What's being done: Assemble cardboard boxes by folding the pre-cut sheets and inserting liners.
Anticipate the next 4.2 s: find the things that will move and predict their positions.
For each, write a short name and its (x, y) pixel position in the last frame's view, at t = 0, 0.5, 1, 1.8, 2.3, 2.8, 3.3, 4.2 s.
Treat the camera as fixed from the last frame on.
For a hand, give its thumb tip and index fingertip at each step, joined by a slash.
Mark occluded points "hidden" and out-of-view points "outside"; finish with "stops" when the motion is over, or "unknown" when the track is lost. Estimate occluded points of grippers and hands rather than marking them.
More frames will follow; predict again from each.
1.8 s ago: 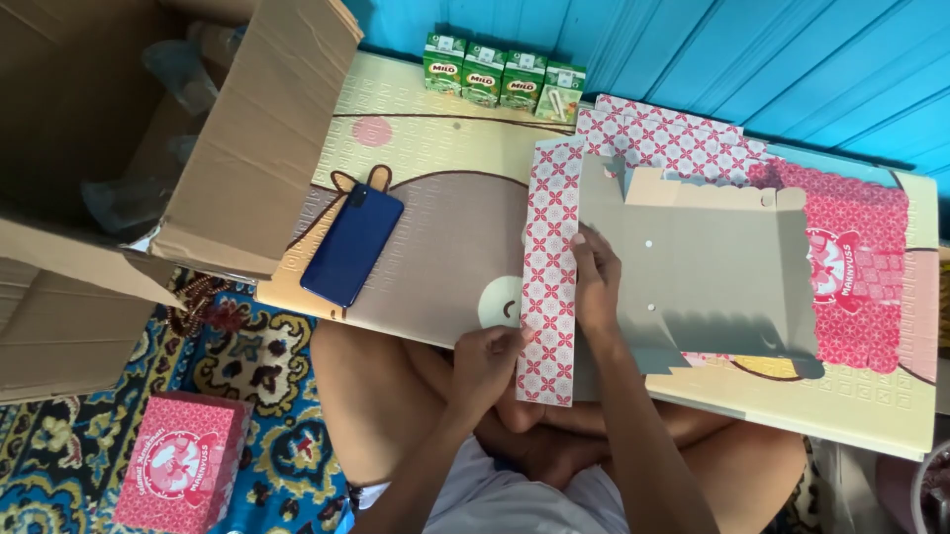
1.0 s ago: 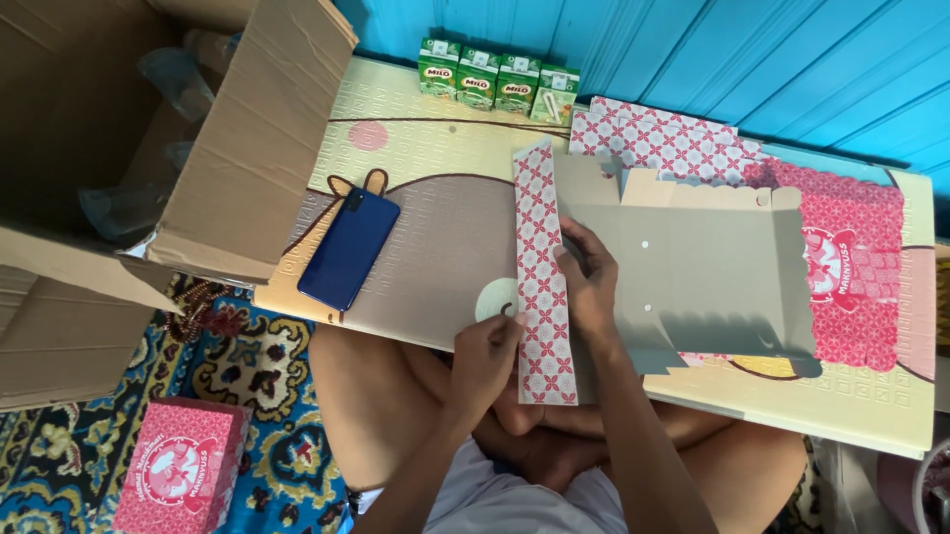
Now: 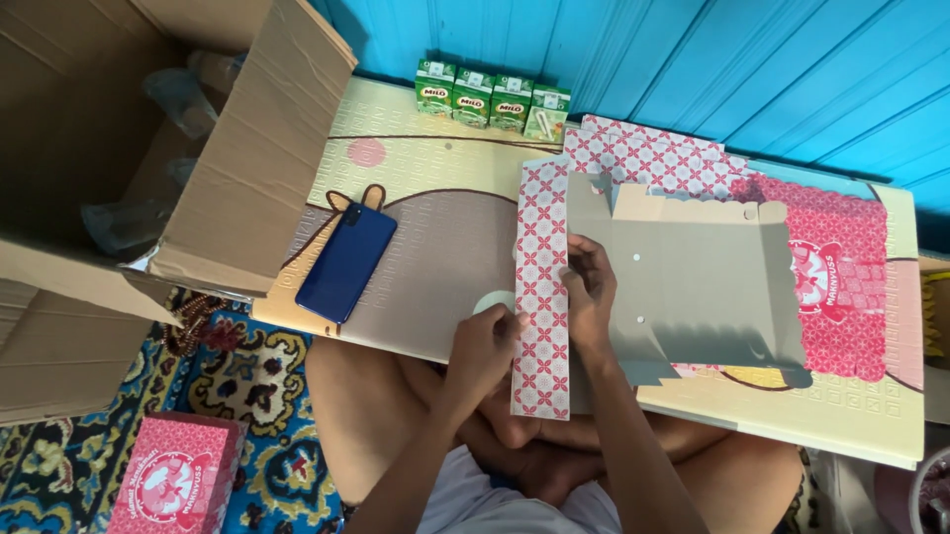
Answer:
left hand: (527, 311)/(519, 330) (520, 305)/(511, 322) (522, 295)/(511, 309) (526, 227)/(529, 241) (520, 205)/(516, 216) (522, 210)/(526, 220) (520, 204)/(518, 213) (522, 205)/(516, 219)

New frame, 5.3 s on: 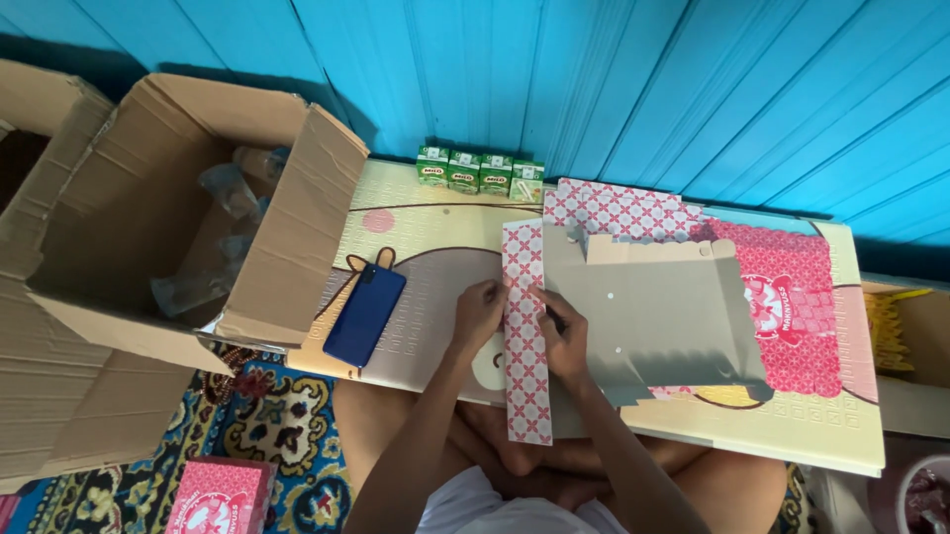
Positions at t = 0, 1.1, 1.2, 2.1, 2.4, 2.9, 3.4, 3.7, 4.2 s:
left hand: (510, 286)/(510, 303) (511, 331)/(514, 336) (514, 332)/(512, 334) (521, 350)/(515, 373) (518, 345)/(517, 363) (520, 362)/(512, 381) (525, 373)/(523, 383) (525, 369)/(522, 384) (526, 360)/(522, 391)
right hand: (542, 313)/(533, 290) (550, 318)/(540, 293) (548, 317)/(538, 291) (553, 313)/(549, 283) (540, 333)/(554, 296) (540, 335)/(548, 304) (546, 328)/(553, 296) stops

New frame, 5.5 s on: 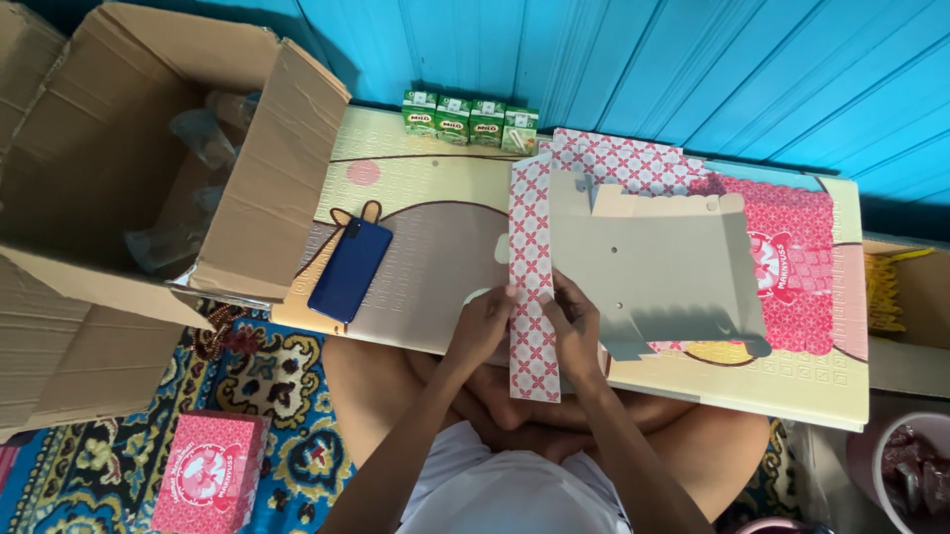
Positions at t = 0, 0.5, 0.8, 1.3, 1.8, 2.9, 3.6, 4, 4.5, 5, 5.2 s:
left hand: (513, 282)/(517, 299) (518, 279)/(518, 295) (520, 279)/(518, 292) (499, 277)/(478, 255) (476, 299)/(461, 261) (532, 300)/(502, 253) (520, 301)/(482, 260) (542, 300)/(514, 257) (552, 311)/(516, 263) (525, 361)/(500, 288) (552, 356)/(528, 295)
right hand: (539, 294)/(542, 264) (538, 299)/(541, 267) (538, 300)/(542, 269) (533, 278)/(517, 252) (509, 247)/(511, 214) (512, 247)/(504, 210) (512, 244)/(508, 212) (514, 252)/(515, 220) (509, 257)/(509, 216) (513, 246)/(508, 213) (516, 253)/(511, 220)

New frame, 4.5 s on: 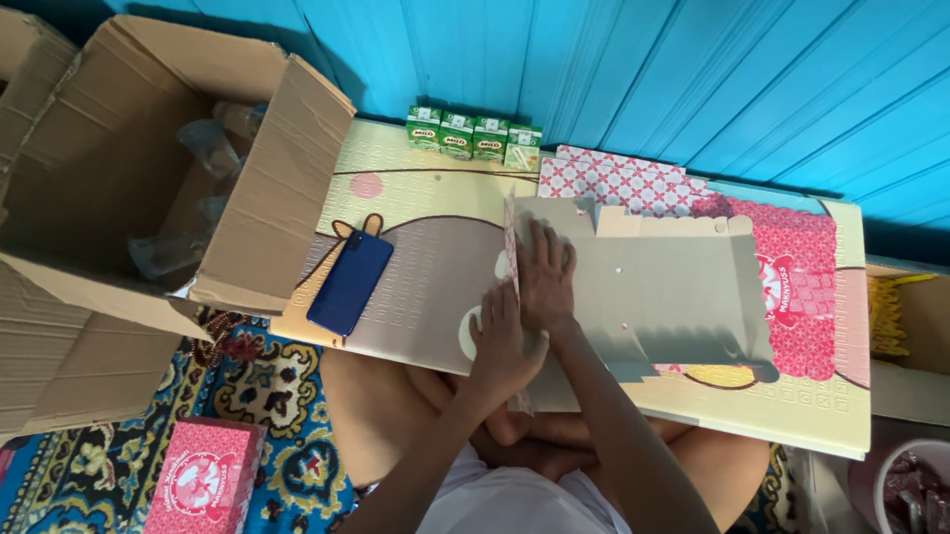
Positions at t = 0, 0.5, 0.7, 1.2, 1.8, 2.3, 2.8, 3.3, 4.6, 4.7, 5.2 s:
left hand: (549, 332)/(515, 282) (521, 382)/(497, 307) (548, 376)/(526, 314) (544, 284)/(511, 246) (547, 395)/(519, 333) (529, 295)/(510, 249) (534, 328)/(515, 271) (541, 398)/(515, 329) (525, 304)/(513, 282) (525, 298)/(512, 285) (531, 278)/(517, 260)
right hand: (508, 274)/(509, 233) (512, 264)/(508, 231) (515, 271)/(511, 237) (512, 269)/(514, 238) (516, 272)/(519, 234) (511, 276)/(516, 239) (512, 269)/(523, 231) (549, 244)/(527, 230) (537, 246)/(533, 235) stops

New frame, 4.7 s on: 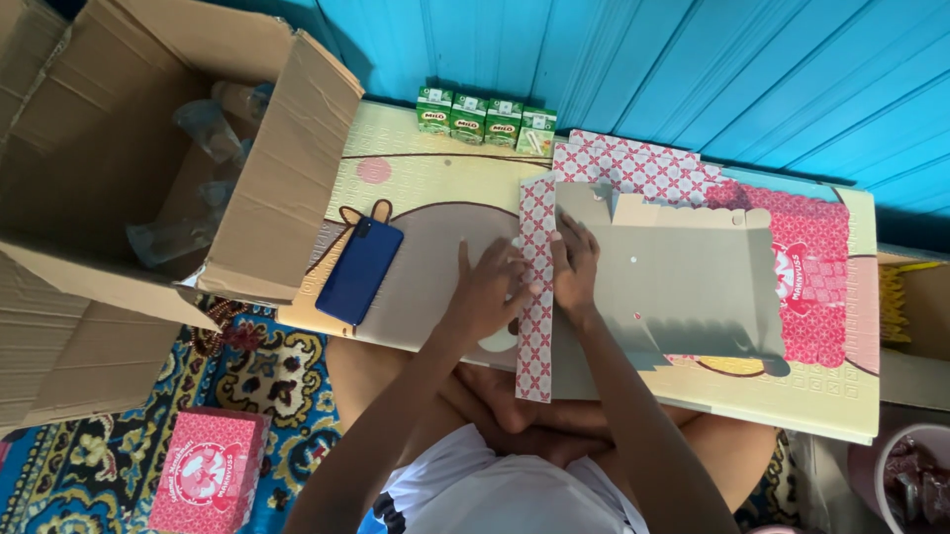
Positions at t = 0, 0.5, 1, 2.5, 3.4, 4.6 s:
left hand: (541, 285)/(527, 272) (548, 265)/(532, 247) (562, 295)/(530, 244) (565, 327)/(528, 273) (561, 339)/(530, 285) (575, 373)/(533, 309)

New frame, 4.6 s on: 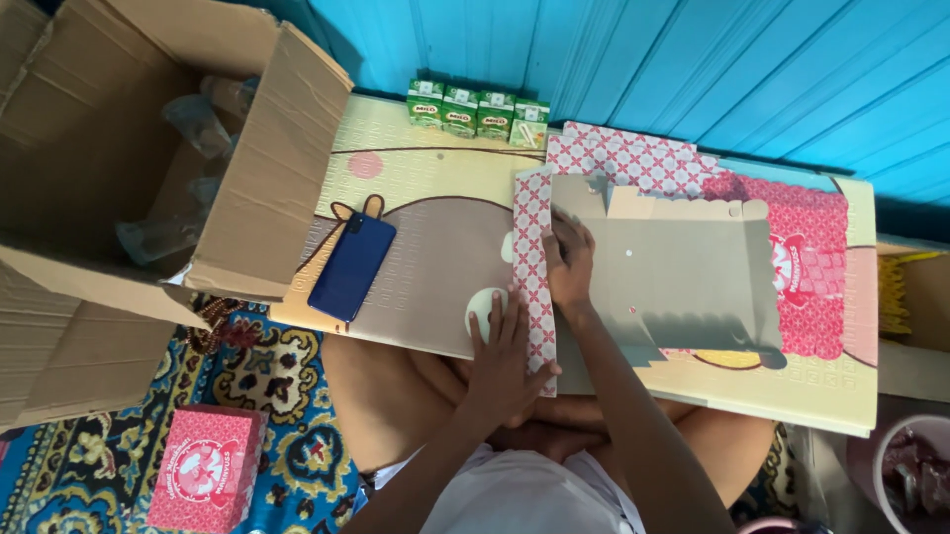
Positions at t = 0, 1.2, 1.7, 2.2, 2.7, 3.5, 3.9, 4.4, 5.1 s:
pre-cut box sheet, grey inside and pink patterned outside: (632, 282) (635, 280) (675, 272) (687, 283) (693, 275) (690, 277) stops
left hand: (567, 368)/(525, 304) (531, 396)/(525, 356) (599, 412)/(595, 364) (538, 336)/(546, 334) (580, 289)/(599, 288) (576, 281)/(595, 285) (550, 317)/(550, 318) (559, 307)/(554, 301) (542, 307)/(544, 307)
right hand: (539, 226)/(538, 219) (537, 282)/(551, 254) (623, 377)/(607, 342) (614, 410)/(621, 393) (649, 377)/(653, 368) (648, 369)/(660, 360) (625, 419)/(627, 398) (631, 412)/(629, 399) (627, 419)/(630, 397)

